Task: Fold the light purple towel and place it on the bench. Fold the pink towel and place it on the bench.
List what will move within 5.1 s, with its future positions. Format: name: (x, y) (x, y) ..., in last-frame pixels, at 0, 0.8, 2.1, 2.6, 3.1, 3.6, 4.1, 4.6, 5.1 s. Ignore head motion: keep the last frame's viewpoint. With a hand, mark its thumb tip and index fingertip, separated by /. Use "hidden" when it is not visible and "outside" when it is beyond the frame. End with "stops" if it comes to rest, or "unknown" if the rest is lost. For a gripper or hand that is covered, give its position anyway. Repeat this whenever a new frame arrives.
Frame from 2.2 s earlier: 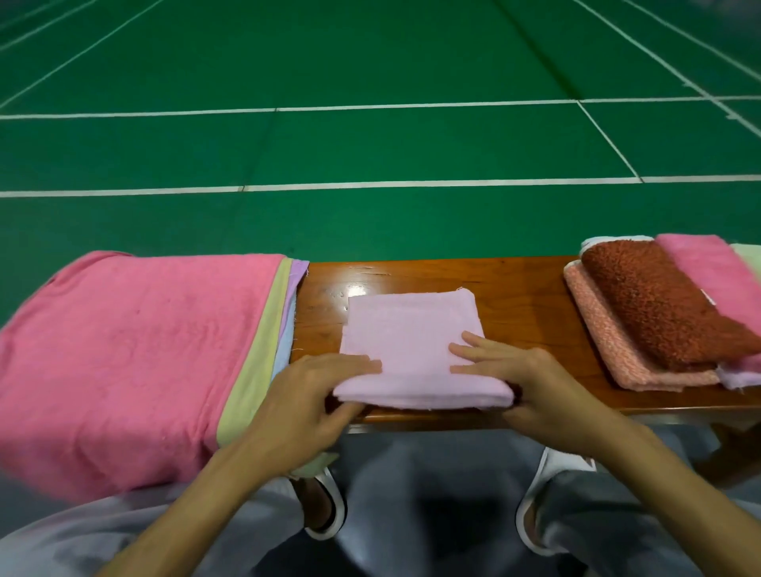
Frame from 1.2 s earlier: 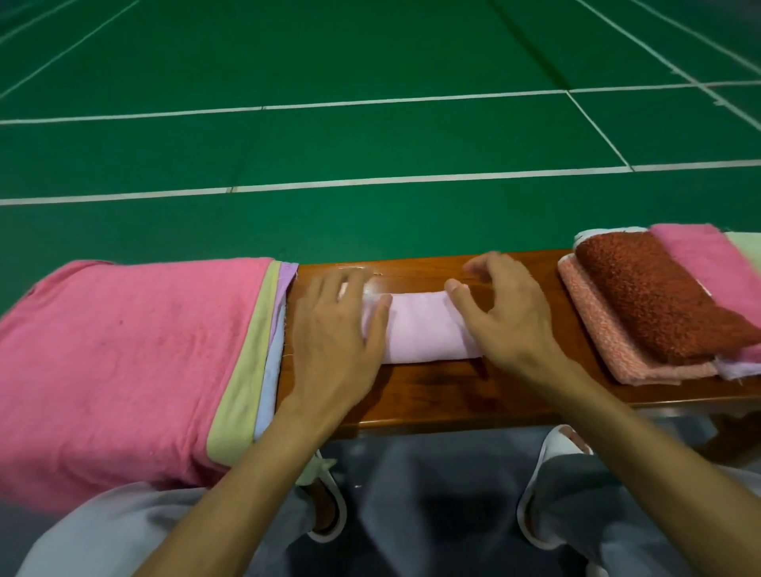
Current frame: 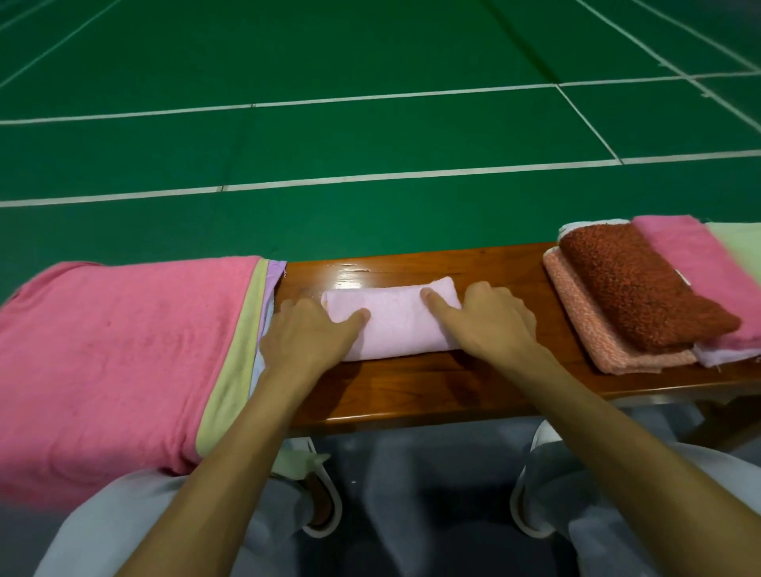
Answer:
light purple towel: (395, 320) (407, 289) outside outside (748, 236) stops
pink towel: (119, 369) (119, 369) (119, 369) (119, 369) (119, 369) (119, 369) (113, 385) (95, 389) (356, 359)
left hand: (366, 305)/(323, 309) (362, 267)/(364, 238) outside outside outside (327, 280)/(339, 248) (30, 363)/(15, 370) outside (259, 278)/(259, 287)
right hand: (431, 285)/(470, 318) (463, 269)/(464, 217) outside outside outside (401, 285)/(411, 245) (213, 326)/(257, 336) (232, 281)/(237, 297) (461, 246)/(452, 249)

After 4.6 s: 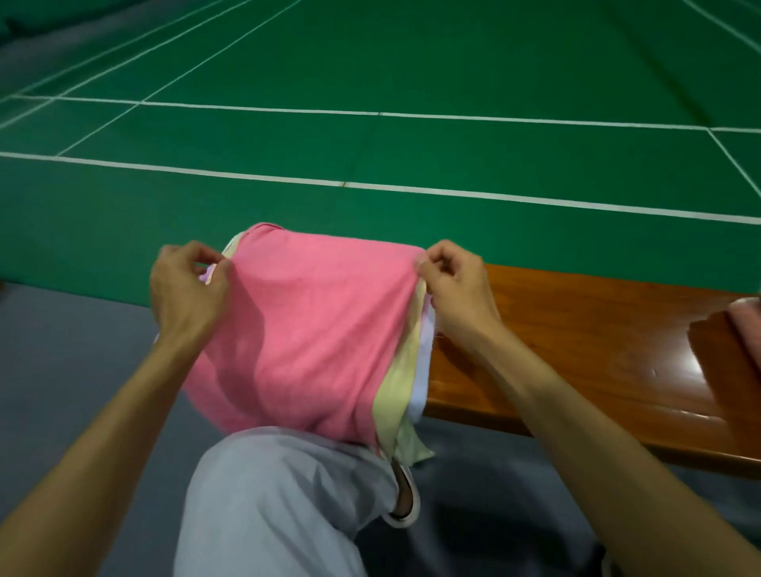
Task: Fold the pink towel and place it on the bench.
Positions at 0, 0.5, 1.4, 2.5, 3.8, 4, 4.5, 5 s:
pink towel: (312, 327) (524, 358) (571, 365) (574, 366) (593, 360) (582, 357) (647, 216) (572, 356)
left hand: (225, 266)/(227, 266) (438, 266)/(438, 273) (541, 332)/(528, 289) (482, 296)/(469, 297) (454, 275)/(451, 278) (462, 251)/(462, 254) (475, 206)/(452, 193) (415, 416)/(426, 410)
right hand: (420, 262)/(423, 277) (646, 274)/(644, 274) (595, 342)/(594, 300) (666, 331)/(684, 308) outside (740, 295)/outside outside (746, 468)/(742, 457)

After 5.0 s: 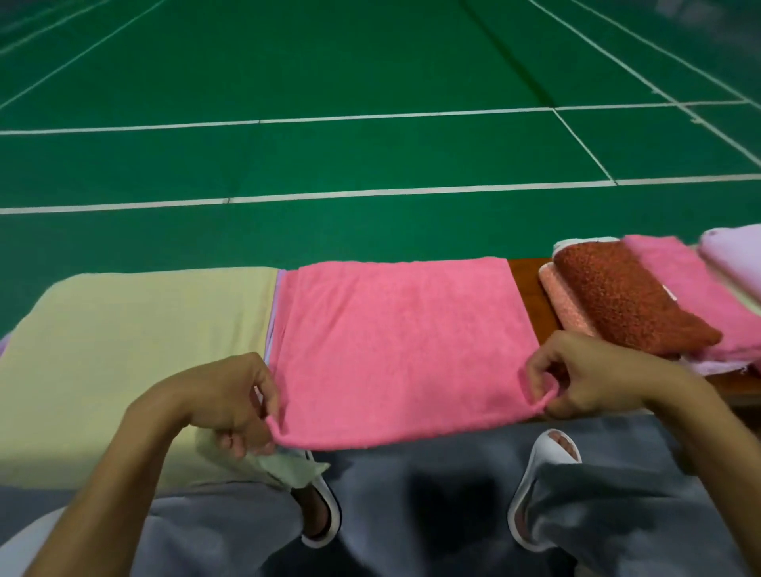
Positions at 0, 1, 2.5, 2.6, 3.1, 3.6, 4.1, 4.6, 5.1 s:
pink towel: (404, 351) (405, 355) (415, 351) (420, 354) (424, 305) (417, 322) stops
left hand: (262, 448)/(269, 440) (331, 322)/(313, 286) (298, 300)/(305, 261) (296, 314)/(308, 283) (289, 249)/(293, 247) (318, 389)/(309, 365) (409, 308)/(394, 268) (378, 318)/(357, 279) (391, 312)/(365, 279)
right hand: (547, 417)/(543, 408) (468, 311)/(479, 275) (514, 300)/(522, 234) (522, 302)/(511, 247) (545, 235)/(542, 228) (546, 362)/(530, 352) (419, 314)/(424, 269) (483, 304)/(491, 270) (488, 295)/(533, 288)

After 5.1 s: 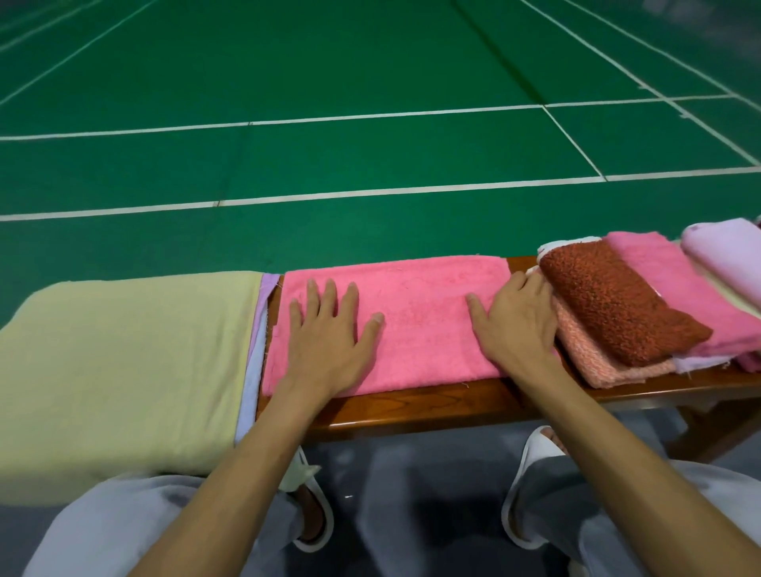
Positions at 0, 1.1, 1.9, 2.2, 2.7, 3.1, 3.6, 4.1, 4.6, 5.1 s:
pink towel: (407, 324) (377, 345) (369, 331) (383, 329) (404, 328) (401, 345) (396, 332) (391, 321) stops
left hand: (375, 314)/(351, 280) (367, 277)/(389, 279) (372, 315)/(367, 276) (372, 322)/(354, 284) (404, 333)/(394, 286) (394, 441)/(388, 340) (361, 346)/(365, 351) (351, 291)/(336, 320) (396, 312)/(390, 284) (359, 302)/(314, 311)
right hand: (473, 294)/(518, 286) (358, 309)/(367, 230) (372, 329)/(377, 280) (403, 326)/(411, 284) (416, 366)/(425, 300) (434, 432)/(430, 335) (445, 346)/(449, 347) (433, 288)/(446, 303) (399, 311)/(398, 279) (431, 308)/(434, 279)

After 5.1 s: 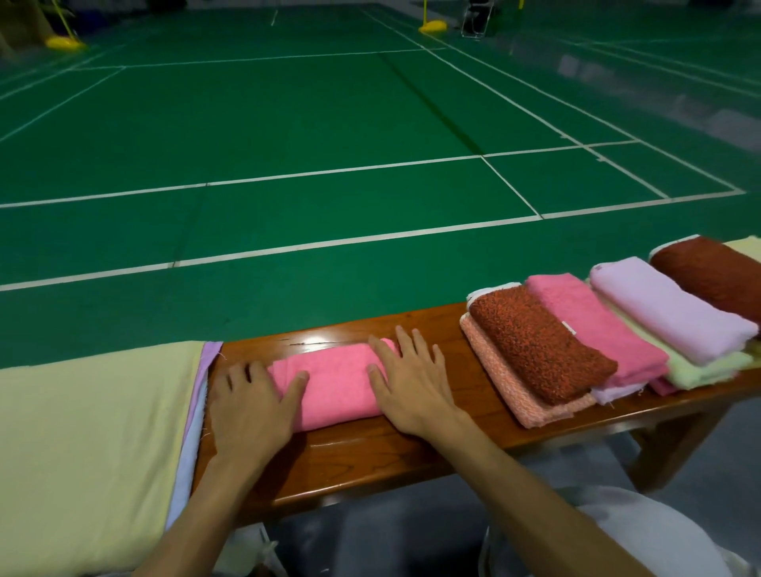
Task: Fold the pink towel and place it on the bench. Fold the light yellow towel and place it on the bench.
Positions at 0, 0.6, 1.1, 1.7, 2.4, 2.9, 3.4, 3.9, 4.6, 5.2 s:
pink towel: (337, 383) (353, 373) (404, 343) (616, 305) (609, 321) (581, 319) stops
light yellow towel: (89, 458) (89, 458) (89, 458) (89, 458) (89, 458) (89, 458) (89, 458) (1, 518) (193, 475) (320, 422)
left hand: (300, 365)/(259, 377) (332, 356)/(324, 357) (360, 319)/(353, 292) (589, 268)/(569, 252) (621, 331)/(614, 296) (504, 315)/(494, 274) (87, 414)/(94, 383) outside (117, 373)/(122, 381) (251, 366)/(237, 364)
right hand: (372, 363)/(375, 333) (383, 353)/(395, 354) (426, 319)/(432, 302) (638, 316)/(655, 320) (621, 323)/(611, 285) (532, 310)/(525, 271) (218, 396)/(228, 369) (183, 406)/(182, 415) (365, 304)/(355, 312) (404, 342)/(398, 300)

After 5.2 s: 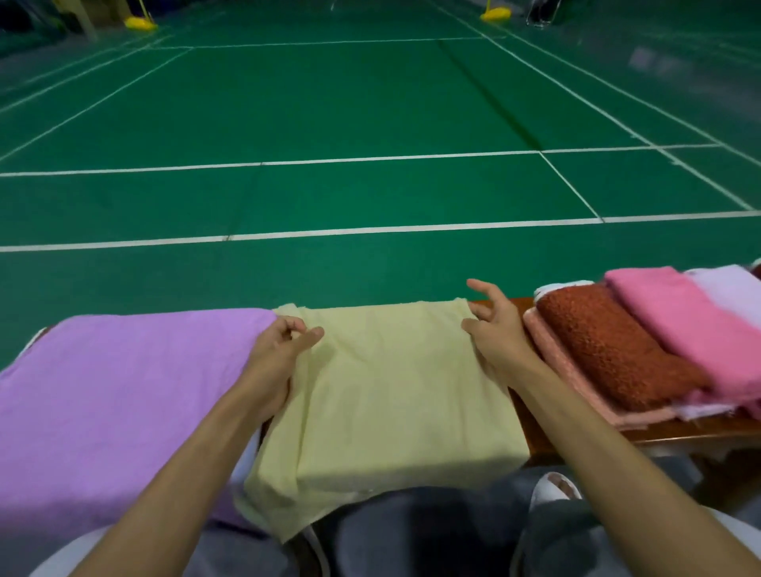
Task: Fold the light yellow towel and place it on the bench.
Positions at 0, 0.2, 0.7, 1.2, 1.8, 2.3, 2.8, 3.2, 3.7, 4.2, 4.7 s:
light yellow towel: (392, 399) (402, 400) (396, 404) (401, 404) (404, 406) (407, 404) (412, 403) (414, 389) (400, 243) (403, 387) (410, 394)
left hand: (317, 338)/(305, 334) (318, 332)/(313, 299) (374, 376)/(367, 332) (317, 376)/(286, 364) (309, 377)/(294, 375) (293, 381)/(293, 347) (281, 357)/(281, 344) (274, 317)/(272, 323) (258, 230)/(244, 226) (274, 464)/(268, 467) (357, 351)/(347, 364)
right hand: (468, 332)/(465, 288) (484, 312)/(483, 279) (410, 367)/(419, 322) (484, 354)/(513, 344) (491, 353)/(488, 306) (505, 367)/(494, 333) (524, 341)/(513, 324) (532, 290)/(522, 293) (569, 192)/(557, 182) (534, 429)/(540, 439) (446, 344)/(452, 334)

